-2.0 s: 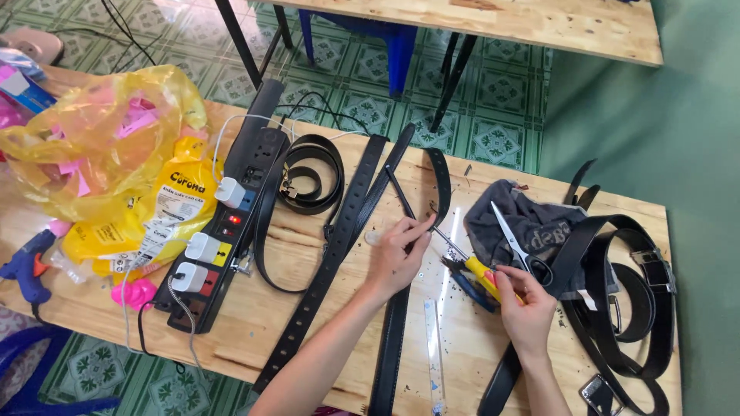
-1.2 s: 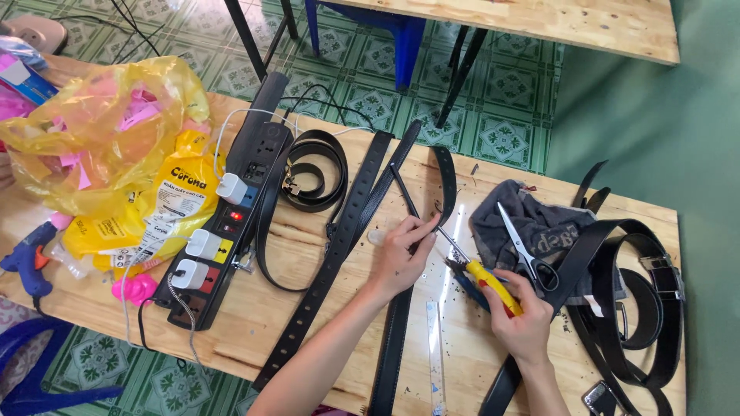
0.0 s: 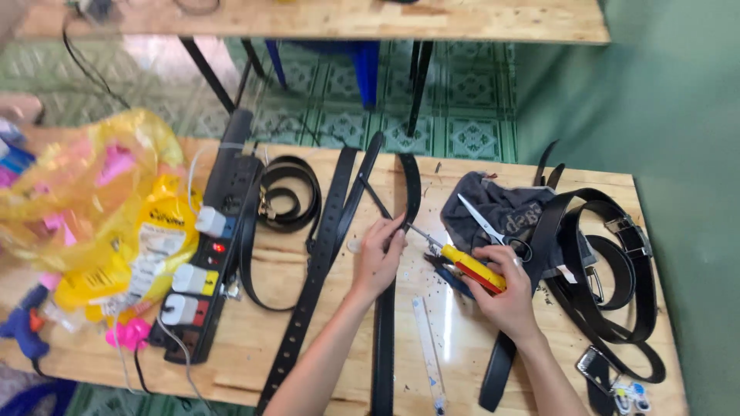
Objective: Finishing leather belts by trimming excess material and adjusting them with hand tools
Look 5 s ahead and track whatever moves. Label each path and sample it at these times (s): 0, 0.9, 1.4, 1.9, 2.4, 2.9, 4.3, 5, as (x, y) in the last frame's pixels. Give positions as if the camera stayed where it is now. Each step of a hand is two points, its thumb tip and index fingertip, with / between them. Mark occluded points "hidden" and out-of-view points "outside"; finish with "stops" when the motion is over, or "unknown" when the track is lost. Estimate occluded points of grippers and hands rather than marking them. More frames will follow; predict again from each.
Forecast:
yellow and red screwdriver: (456, 257) (457, 256) (456, 256) (453, 252) (452, 253) (445, 253) (437, 254) (433, 262)
black leather belt strap: (387, 284) (388, 291) (388, 290) (382, 289) (381, 287) (380, 284) (384, 297) (376, 296)
left hand: (400, 230)/(406, 211) (403, 233)/(408, 214) (400, 232)/(405, 214) (396, 231)/(398, 210) (396, 232)/(402, 210) (395, 235)/(398, 209) (407, 263)/(425, 232) (425, 256)/(425, 246)
right hand: (464, 274)/(476, 249) (469, 272)/(479, 262) (466, 271)/(476, 260) (465, 270)/(476, 258) (464, 271)/(479, 260) (458, 271)/(472, 257) (458, 268)/(450, 257) (441, 285)/(445, 261)

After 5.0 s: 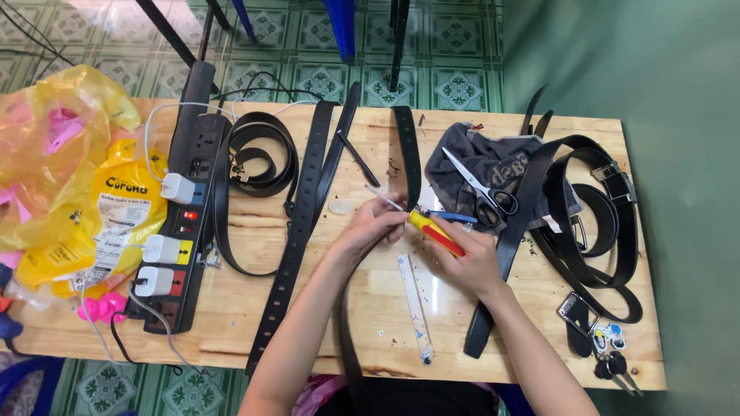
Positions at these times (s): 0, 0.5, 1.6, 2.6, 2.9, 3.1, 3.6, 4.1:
yellow and red screwdriver: (417, 220) (414, 232) (449, 283) (516, 322) (551, 270) (532, 228) (512, 211) (507, 209)
black leather belt strap: (360, 257) (356, 254) (360, 263) (373, 260) (376, 263) (381, 262) (369, 257) (371, 243)
blue-handled cutting pliers: (447, 220) (447, 220) (447, 220) (447, 220) (447, 220) (447, 220) (447, 220) (423, 220)
left hand: (409, 214)/(409, 203) (406, 225)/(406, 219) (414, 247)/(422, 240) (410, 225)/(421, 223) (409, 222)/(413, 221) (412, 218)/(410, 214) (391, 207)/(392, 210) (378, 185)/(381, 189)
right hand: (426, 242)/(431, 218) (424, 253)/(423, 232) (461, 320)/(467, 287) (529, 357)/(535, 329) (547, 312)/(571, 283) (522, 267)/(550, 240) (498, 246)/(538, 218) (437, 227)/(439, 209)

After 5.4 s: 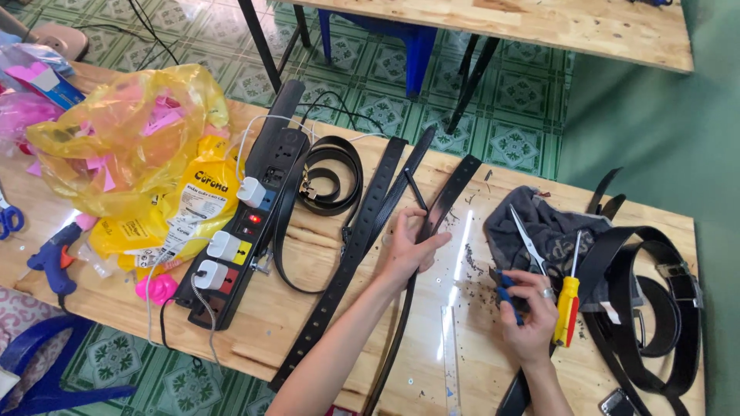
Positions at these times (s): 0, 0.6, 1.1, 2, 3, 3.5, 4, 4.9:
black leather belt strap: (413, 278) (405, 290) (422, 285) (417, 292) stops
blue-handled cutting pliers: (505, 290) (510, 284) (513, 289) (544, 277) (528, 281) (495, 252) (491, 257) (488, 261)
left hand: (447, 236)/(427, 217) (436, 244)/(445, 230) (448, 250)/(456, 234) (454, 253)/(461, 234) (451, 246)/(460, 230) (454, 255)/(459, 229) (446, 269)/(466, 236) (445, 270)/(468, 241)
right hand: (505, 296)/(507, 296) (506, 292)/(511, 292) (511, 295)/(517, 295) (549, 295)/(542, 291) (528, 295)/(519, 285) (488, 260)/(500, 263) (488, 264)/(502, 266) (485, 266)/(495, 247)

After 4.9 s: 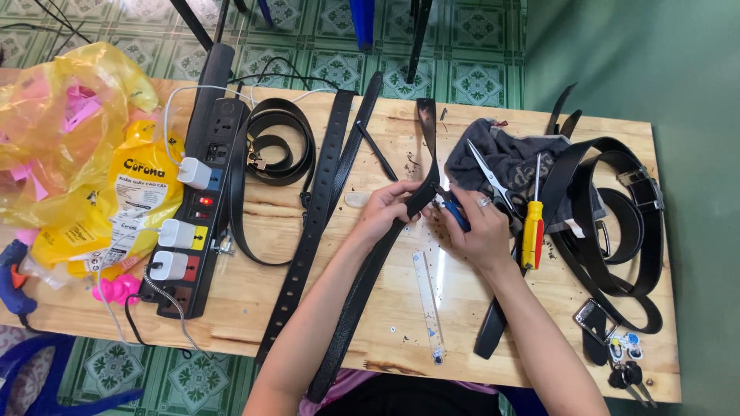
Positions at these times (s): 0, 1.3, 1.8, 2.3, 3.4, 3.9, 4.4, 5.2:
left hand: (407, 219)/(425, 186) (410, 221)/(422, 183) (413, 219)/(423, 182) (421, 210)/(423, 184) stops

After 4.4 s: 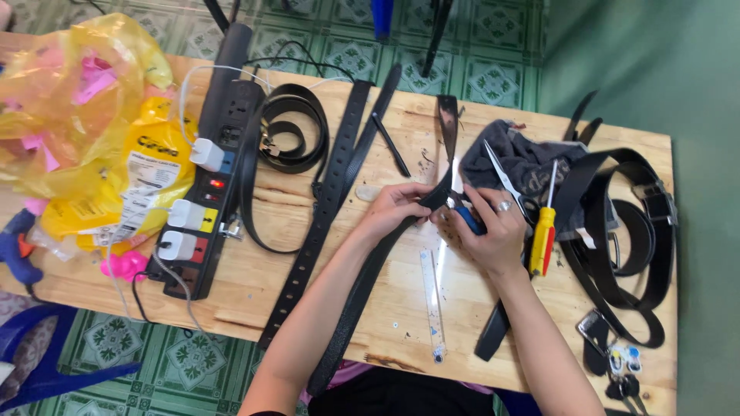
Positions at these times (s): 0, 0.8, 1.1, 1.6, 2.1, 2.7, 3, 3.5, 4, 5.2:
blue-handled cutting pliers: (465, 211) (463, 211) (471, 211) (462, 209) (477, 209) (474, 224) (477, 226) (479, 214) (472, 216) (468, 210)
right hand: (453, 208)/(466, 187) (452, 207)/(463, 188) (459, 209)/(470, 188) (451, 208)/(463, 185) (462, 209)/(468, 190) (458, 222)/(466, 202) (458, 223)/(468, 203) (463, 210)/(475, 190) (459, 212)/(468, 192) (457, 208)/(462, 186)

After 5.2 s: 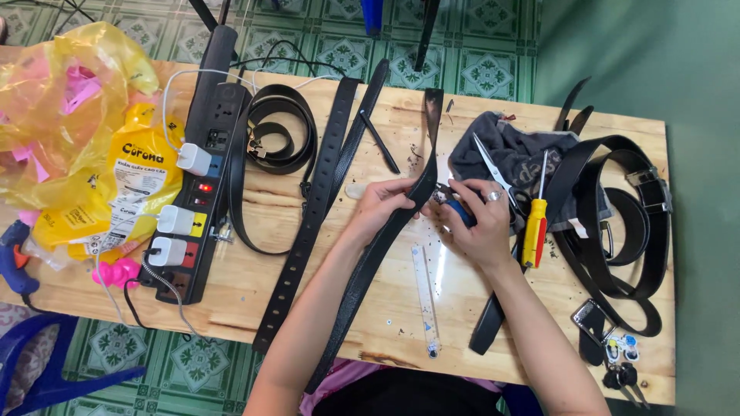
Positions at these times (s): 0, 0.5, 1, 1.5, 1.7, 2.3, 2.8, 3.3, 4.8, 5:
black leather belt strap: (382, 242) (384, 240) (384, 243) (380, 239) (378, 238) (377, 244) (393, 238) (393, 239) (395, 231) (395, 231)
left hand: (415, 205)/(425, 181) (419, 206)/(431, 183) (415, 204)/(426, 180) (399, 186)/(412, 166) (397, 184)/(412, 166) (406, 188)/(407, 155) (425, 201)/(415, 169) (424, 206)/(414, 181) (423, 197)/(418, 172) (423, 198)/(417, 172)
right hand: (444, 203)/(449, 179) (443, 201)/(450, 180) (447, 203)/(452, 180) (441, 205)/(443, 183) (443, 204)/(445, 184) (454, 194)/(462, 181) (448, 196)/(456, 184) (447, 197)/(451, 190) (443, 196)/(449, 198) (442, 198)/(448, 200)

